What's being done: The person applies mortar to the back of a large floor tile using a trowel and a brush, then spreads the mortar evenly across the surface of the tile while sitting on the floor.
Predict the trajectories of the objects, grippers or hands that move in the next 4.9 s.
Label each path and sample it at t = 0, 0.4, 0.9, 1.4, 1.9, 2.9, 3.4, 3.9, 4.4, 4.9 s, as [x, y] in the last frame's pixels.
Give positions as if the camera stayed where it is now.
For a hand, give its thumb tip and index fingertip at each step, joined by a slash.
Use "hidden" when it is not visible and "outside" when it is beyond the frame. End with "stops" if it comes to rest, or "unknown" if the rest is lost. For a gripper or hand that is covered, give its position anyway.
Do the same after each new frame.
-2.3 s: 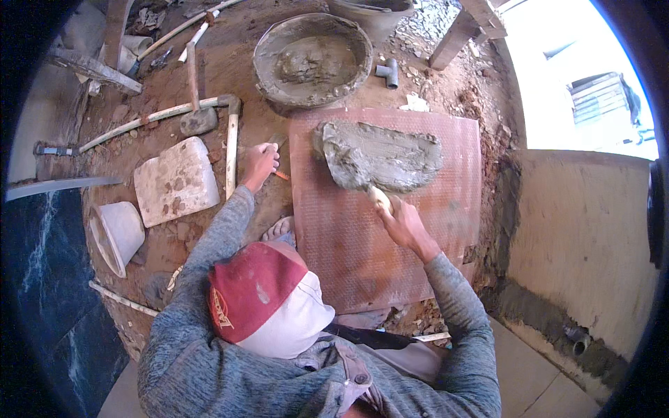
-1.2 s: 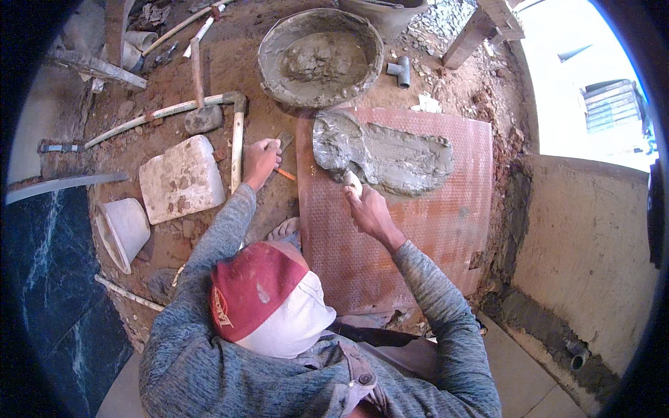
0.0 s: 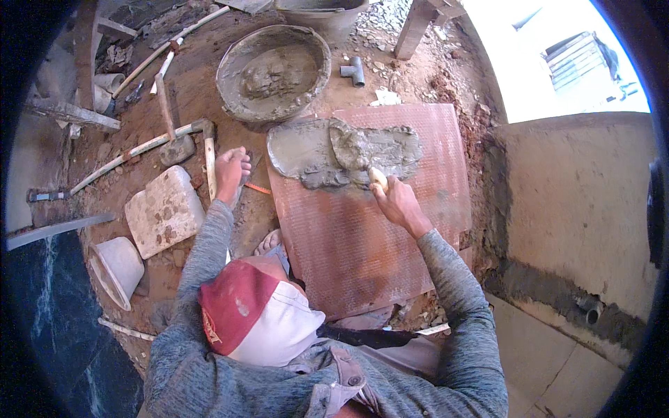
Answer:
wooden-handled mortar trowel: [359, 159] [399, 151] [411, 165] [361, 188] [427, 145] [451, 138] [475, 136] [372, 67] [303, 82] [311, 97]
bucket of mortar with wire handle: [274, 76] [271, 76] [273, 75] [268, 75] [265, 75] [261, 75] [265, 75] [284, 70] [298, 72] [306, 73]
left hand: [241, 149]/[245, 150] [213, 96]/[225, 96] [218, 86]/[225, 86] [211, 85]/[216, 83] [210, 88]/[217, 86] [207, 88]/[215, 87] [211, 88]/[218, 87] [230, 77]/[226, 72] [253, 72]/[251, 61] [263, 73]/[256, 62]
right hand: [376, 187]/[389, 185] [411, 182]/[424, 182] [419, 194]/[415, 206] [384, 222]/[396, 215] [442, 180]/[452, 178] [457, 161]/[460, 172] [479, 153]/[476, 167] [402, 115]/[414, 98] [345, 93]/[346, 87] [334, 129]/[343, 128]

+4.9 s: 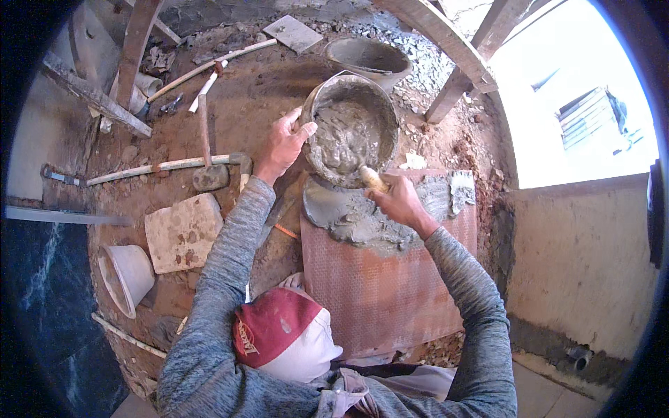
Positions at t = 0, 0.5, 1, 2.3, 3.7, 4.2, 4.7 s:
wooden-handled mortar trowel: [353, 157] [353, 159] [420, 223] [450, 256] [447, 260] [441, 264] [445, 265]
narrow metal putty knife: [271, 220] [271, 220] [271, 220] [271, 220] [266, 220] [352, 255] [454, 288]
bucket of mortar with wire handle: [349, 130] [353, 132] [328, 124] [312, 121] stops
left hand: [314, 125]/[306, 111] [315, 123]/[314, 110] [269, 115]/[276, 111] [255, 120]/[261, 119] [259, 236]/[252, 223] [341, 259]/[336, 262] [432, 277]/[427, 291]
right hand: [371, 190]/[377, 190] [379, 195]/[377, 201] [441, 274]/[440, 260] [455, 288]/[459, 287] [443, 299]/[451, 289] [430, 297]/[432, 286] [435, 294]/[428, 284]

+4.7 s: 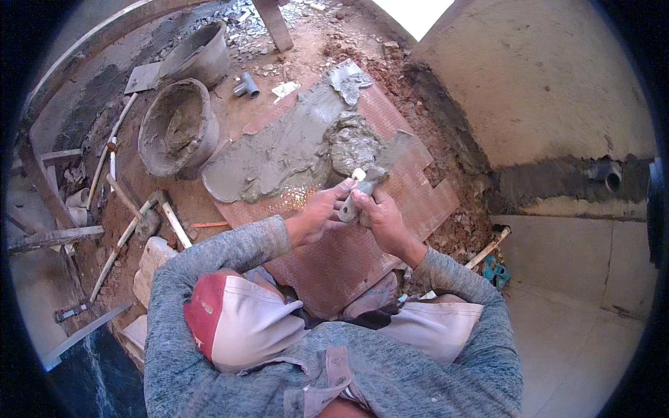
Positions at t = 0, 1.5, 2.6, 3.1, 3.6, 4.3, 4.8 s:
wooden-handled mortar trowel: [353, 159] [336, 181] [328, 173] [337, 172] [313, 167] [329, 150] [353, 142]
narrow metal putty knife: [374, 176] [378, 169] [391, 167] [349, 182] [386, 167] [353, 203] [327, 192]
left hand: [348, 180]/[356, 196] [322, 213]/[320, 215] [307, 212]/[300, 190] [294, 206]/[300, 194] [295, 202]/[285, 186] [343, 200]/[350, 195] [322, 197]/[321, 189]
right hand: [356, 195]/[350, 189] [386, 184]/[394, 181] [398, 187]/[404, 186] [364, 201]/[373, 200] [392, 185]/[399, 184] [334, 214]/[347, 202] [372, 203]/[382, 185]

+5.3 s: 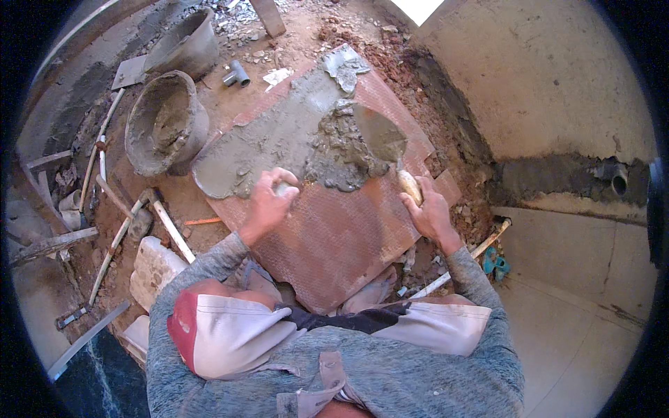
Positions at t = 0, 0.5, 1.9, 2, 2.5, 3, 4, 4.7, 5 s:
wooden-handled mortar trowel: [388, 146] [383, 156] [347, 153] [341, 157] [379, 120] [408, 144] [380, 113] [321, 132] [329, 151]
narrow metal putty knife: [284, 186] [275, 158] [261, 138] [257, 140] [247, 137] [246, 138] [220, 133] [118, 172] [121, 179]
left hand: [295, 190]/[293, 182] [280, 179]/[270, 164] [268, 163]/[253, 149] [262, 164]/[248, 150] [255, 164]/[239, 151] [252, 163]/[236, 150] [229, 157]/[213, 147] [135, 173]/[129, 172] [137, 170]/[133, 174]
right hand: [403, 196]/[414, 180] [404, 197]/[415, 188] [363, 185]/[369, 185] [367, 185]/[378, 181] [389, 140]/[404, 139] [413, 175]/[427, 176] [389, 131]/[383, 144] [343, 157]/[346, 170] [346, 177]/[342, 190]

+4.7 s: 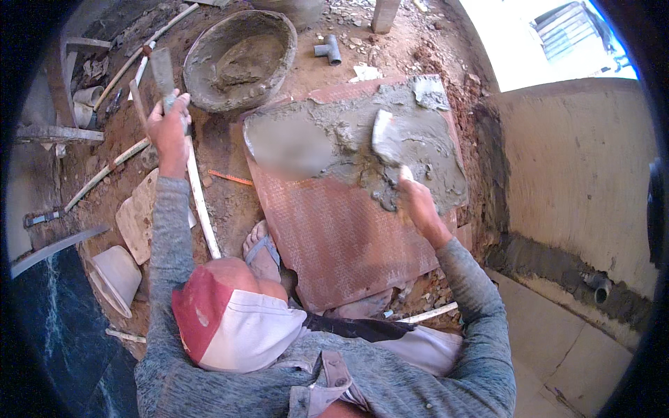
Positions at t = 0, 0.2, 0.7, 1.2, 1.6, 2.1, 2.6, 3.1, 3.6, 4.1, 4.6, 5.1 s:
wooden-handled mortar trowel: [390, 146] [389, 167] [298, 177] [309, 208] [292, 170] [285, 138] [307, 143] [348, 122] [334, 160] [411, 113] [345, 119] [419, 112]
right hand: [400, 179]/[395, 190] [395, 197]/[385, 207] [324, 204]/[332, 213] [350, 233]/[359, 218] [328, 194]/[338, 178] [314, 163]/[328, 154] [336, 176]/[352, 170] [372, 156]/[385, 152] [373, 191]/[382, 182] [423, 148]/[435, 147] [348, 152]/[351, 165] [419, 141]/[415, 155]

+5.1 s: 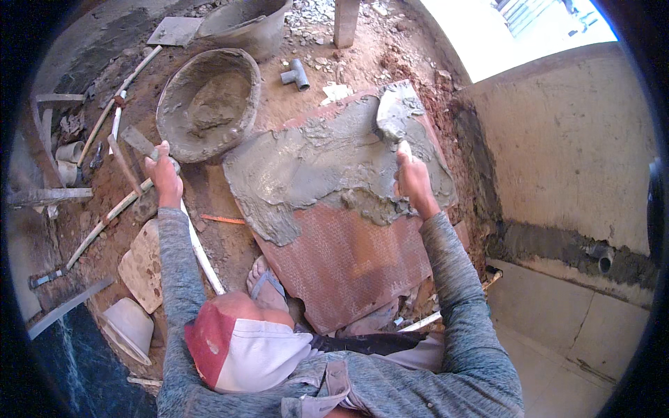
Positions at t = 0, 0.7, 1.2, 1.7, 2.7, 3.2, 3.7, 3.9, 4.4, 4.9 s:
wooden-handled mortar trowel: [393, 122] [326, 145] [334, 144] [317, 153] [411, 125] [443, 140] [442, 154] [464, 163] [296, 85] [262, 110]
narrow metal putty knife: [146, 146] [142, 149] [145, 148] [144, 148] [146, 148] [143, 149] [148, 148] [150, 148] [162, 117] [174, 100]
bucket of mortar with wire handle: [208, 106] [208, 106] [208, 106] [208, 106] [208, 106] [208, 106] [210, 105] [206, 106] [219, 100] [232, 100]
left hand: [162, 142]/[157, 143] [162, 142]/[158, 147] [163, 140]/[160, 145] [162, 144]/[159, 148] [161, 143]/[159, 144] [160, 143]/[159, 144] [161, 142]/[160, 140] [165, 142]/[163, 139] [186, 126]/[180, 123] [201, 117]/[197, 109]
right hand: [397, 152]/[396, 166] [335, 175]/[335, 190] [348, 174]/[366, 177] [339, 192]/[355, 188] [414, 156]/[429, 159] [445, 166]/[455, 174] [453, 181]/[456, 190] [469, 185]/[472, 194] [350, 121]/[359, 103] [299, 130]/[304, 121]

